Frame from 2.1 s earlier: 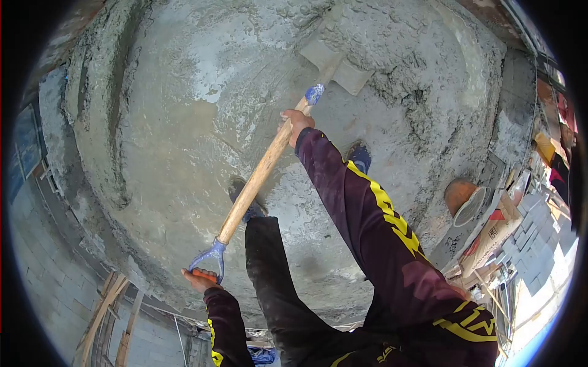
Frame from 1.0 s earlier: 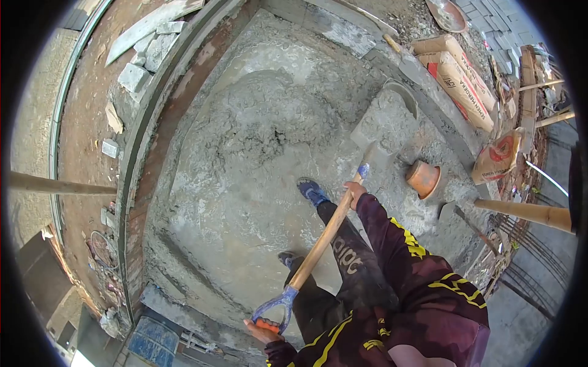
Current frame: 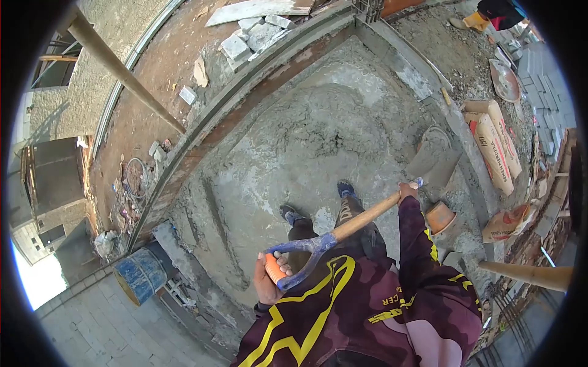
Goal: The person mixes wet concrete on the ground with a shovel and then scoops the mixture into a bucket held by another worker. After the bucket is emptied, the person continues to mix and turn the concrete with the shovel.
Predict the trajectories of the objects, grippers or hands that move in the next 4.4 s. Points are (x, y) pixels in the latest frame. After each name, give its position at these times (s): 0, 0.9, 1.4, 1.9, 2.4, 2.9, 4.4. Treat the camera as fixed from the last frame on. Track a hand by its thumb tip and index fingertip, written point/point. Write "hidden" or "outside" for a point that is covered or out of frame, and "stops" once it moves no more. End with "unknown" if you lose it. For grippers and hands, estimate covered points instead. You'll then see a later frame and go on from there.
shovel with wooden shaft and blue D-handle: (379, 209) (239, 222) (238, 232) (273, 232) (290, 201) (302, 214) (354, 111)
left hand: (258, 254)/(274, 257) (188, 267)/(195, 264) (198, 283)/(205, 284) (219, 301)/(223, 307) (244, 255)/(253, 260) (240, 290)/(251, 296) (261, 147)/(279, 145)
right hand: (401, 182)/(404, 185) (255, 205)/(259, 205) (243, 235)/(245, 236) (266, 227)/(269, 229) (290, 188)/(293, 190) (294, 201)/(297, 203) (356, 102)/(359, 109)

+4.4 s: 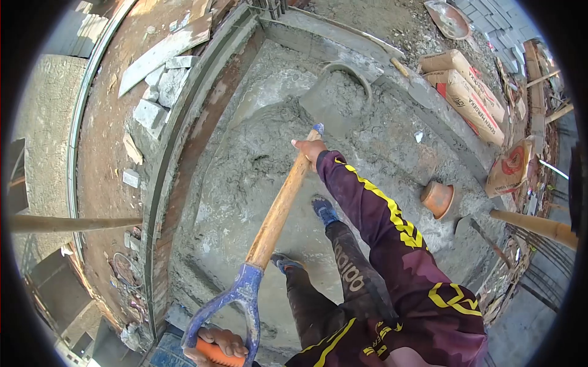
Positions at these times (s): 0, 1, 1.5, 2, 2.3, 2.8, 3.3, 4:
shovel with wooden shaft and blue D-handle: (294, 182) (304, 233) (282, 289) (251, 309) (251, 316) (244, 277) (271, 272) (289, 209)
left hand: (192, 359)/(208, 336) outside outside outside outside (246, 340)/(254, 340) (257, 358)/(252, 361) (224, 346)/(244, 339)
right hand: (294, 140)/(302, 143) (300, 174)/(303, 176) (291, 237)/(295, 237) (248, 289)/(252, 288) (242, 307)/(245, 305) (235, 264)/(239, 263) (255, 256)/(258, 257) (302, 164)/(305, 165)

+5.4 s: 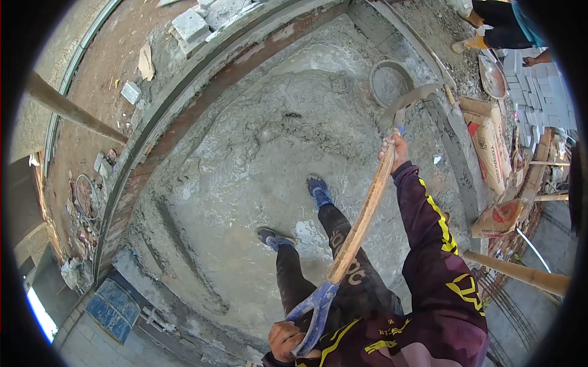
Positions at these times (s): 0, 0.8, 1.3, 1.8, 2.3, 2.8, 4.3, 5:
shovel with wooden shaft and blue D-handle: (377, 188) (312, 246) (237, 274) (223, 215) (255, 235) (332, 238) (247, 266) (268, 221)
left hand: (320, 343)/(306, 336) outside/(233, 366) (211, 357)/(223, 359) (193, 293)/(204, 294) (205, 319)/(216, 320) (208, 322)/(220, 329) (200, 359)/(212, 358) (224, 314)/(235, 316)
right hand: (390, 138)/(388, 140) (326, 196)/(326, 197) (236, 250)/(239, 250) (224, 191)/(227, 192) (254, 212)/(256, 214) (345, 211)/(345, 214) (243, 249)/(247, 249) (267, 192)/(271, 193)

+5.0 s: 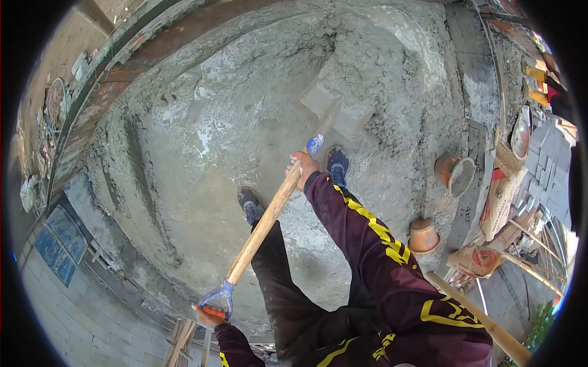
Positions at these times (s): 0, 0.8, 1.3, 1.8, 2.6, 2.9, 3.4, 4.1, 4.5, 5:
shovel with wooden shaft and blue D-handle: (283, 195) (429, 267) (486, 285) (478, 292) (481, 128) (473, 215) (393, 247) (403, 307) (392, 304) (370, 345)
left hand: (193, 305)/(206, 307) outside unknown
right hand: (294, 154)/(296, 156) (426, 222)/(422, 224) (461, 232)/(456, 233) (466, 238)/(461, 240) (442, 89)/(439, 98) (426, 144)/(418, 147) (353, 172)/(375, 174) (361, 246)/(377, 233) (342, 254)/(360, 241) (341, 291)/(352, 278)

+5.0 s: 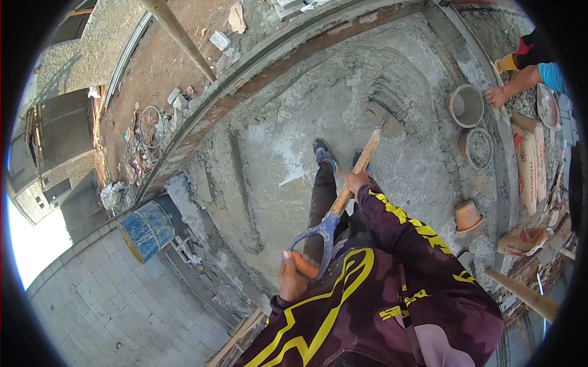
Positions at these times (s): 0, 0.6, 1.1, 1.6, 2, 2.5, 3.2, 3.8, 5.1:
shovel with wooden shaft and blue D-handle: (352, 182) (341, 181) (309, 216) (319, 202) (352, 171) (367, 193) (444, 184) (422, 217) (384, 195)
left hand: (281, 254)/(299, 254) (255, 250)/(280, 246) (225, 276)/(227, 270) (255, 263)/(264, 267) (299, 231)/(307, 234) (282, 264)/(293, 269) (344, 248)/(355, 261) (311, 280)/(323, 284) (311, 263)/(321, 269)
right hand: (347, 173)/(357, 175) (335, 170)/(342, 171) (330, 190)/(331, 192) (319, 188)/(320, 190) (354, 153)/(355, 155) (372, 170)/(372, 173) (442, 163)/(439, 167) (435, 185)/(434, 186) (385, 179)/(386, 181)

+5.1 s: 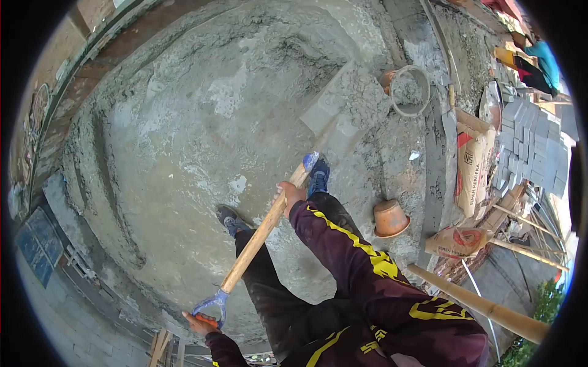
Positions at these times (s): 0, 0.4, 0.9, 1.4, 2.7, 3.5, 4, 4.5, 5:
shovel with wooden shaft and blue D-handle: (278, 207) (367, 249) (397, 243) hidden hidden hidden (39, 125) (61, 103) (124, 38)
left hand: (182, 312)/(199, 318) outside (246, 358)/(259, 361) unknown
right hand: (281, 182)/(282, 184) (366, 221)/(369, 221) (413, 201)/(408, 203) unknown

